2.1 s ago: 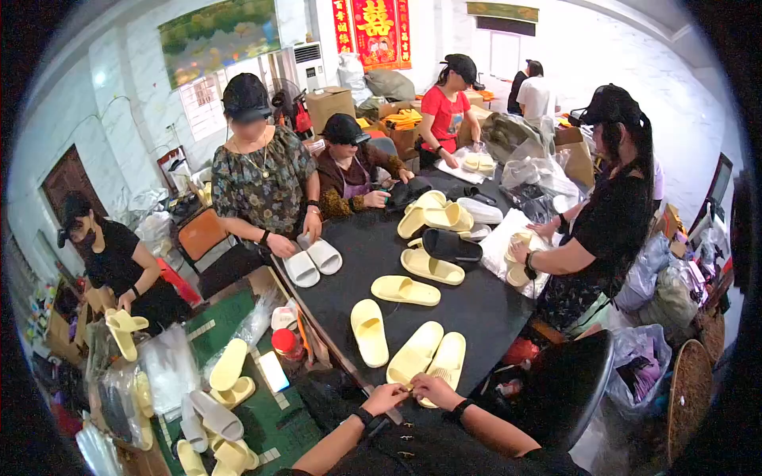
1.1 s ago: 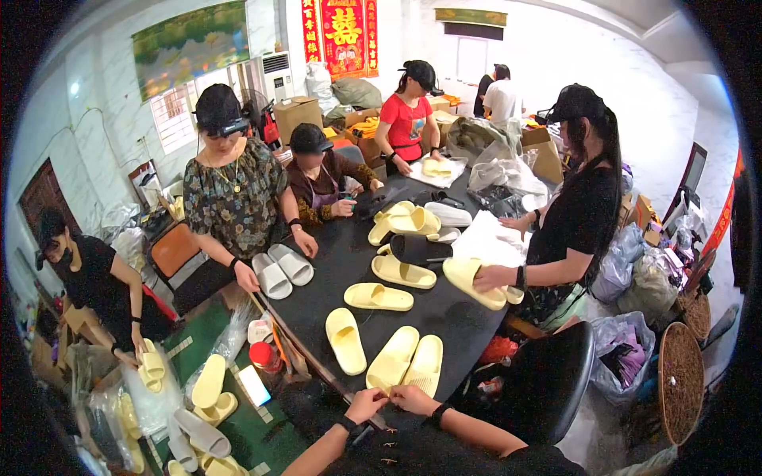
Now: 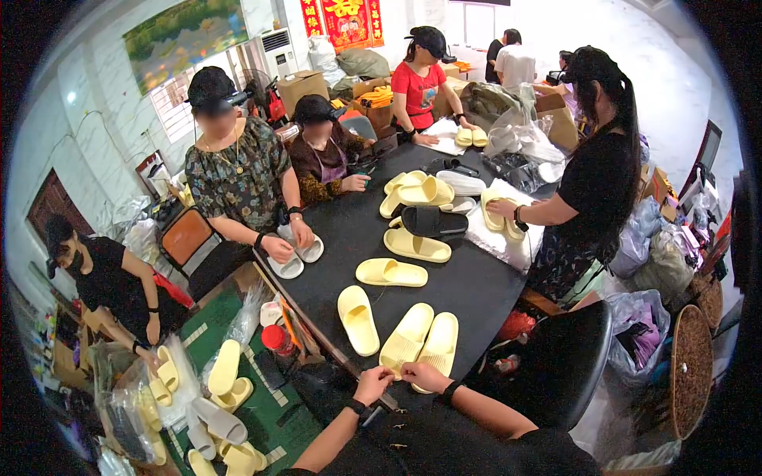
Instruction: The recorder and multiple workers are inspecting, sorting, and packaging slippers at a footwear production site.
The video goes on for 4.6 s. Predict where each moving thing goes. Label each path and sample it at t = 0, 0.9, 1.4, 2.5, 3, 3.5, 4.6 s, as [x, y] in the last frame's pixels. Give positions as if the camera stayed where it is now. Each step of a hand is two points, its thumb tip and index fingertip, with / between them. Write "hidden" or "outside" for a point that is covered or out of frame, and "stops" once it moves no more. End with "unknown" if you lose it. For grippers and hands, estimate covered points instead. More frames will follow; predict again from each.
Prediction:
pair of yellow slippers: [421, 345] [421, 345] [421, 344] [421, 353] [429, 365] [484, 345] hidden
yellow slipper: hidden [399, 333] [399, 333] [399, 333] [399, 333] [399, 333] [417, 335]
left hand: [393, 377]/[392, 375] [395, 376]/[394, 374] [394, 376]/[394, 375] [402, 385]/[402, 385] [398, 380]/[398, 382] [395, 389]/[394, 392] [391, 393]/[392, 394]
right hand: [405, 376]/[406, 374] [404, 376]/[406, 373] [404, 377]/[405, 374] [416, 362]/[416, 350] [425, 356]/[432, 351] [491, 326]/[497, 330] [403, 349]/[395, 332]

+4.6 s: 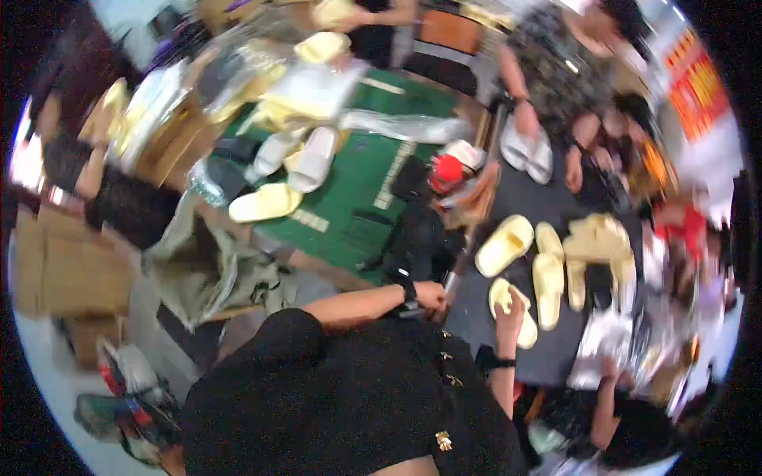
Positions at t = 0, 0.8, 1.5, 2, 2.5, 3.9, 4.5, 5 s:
yellow slipper: [513, 313] [482, 346] [500, 329] stops
yellow slipper: [548, 289] [548, 289] [497, 299] stops
left hand: [443, 310]/[440, 310] [455, 302]/[456, 304] [463, 320]/[468, 320] [453, 326]/[467, 322] [456, 324]/[457, 320] [464, 319]/[462, 320] stops
right hand: [498, 306]/[512, 292] [478, 340]/[484, 337] [466, 338]/[468, 334] [459, 336]/[464, 331] [461, 334]/[461, 336] [474, 324]/[477, 323] stops

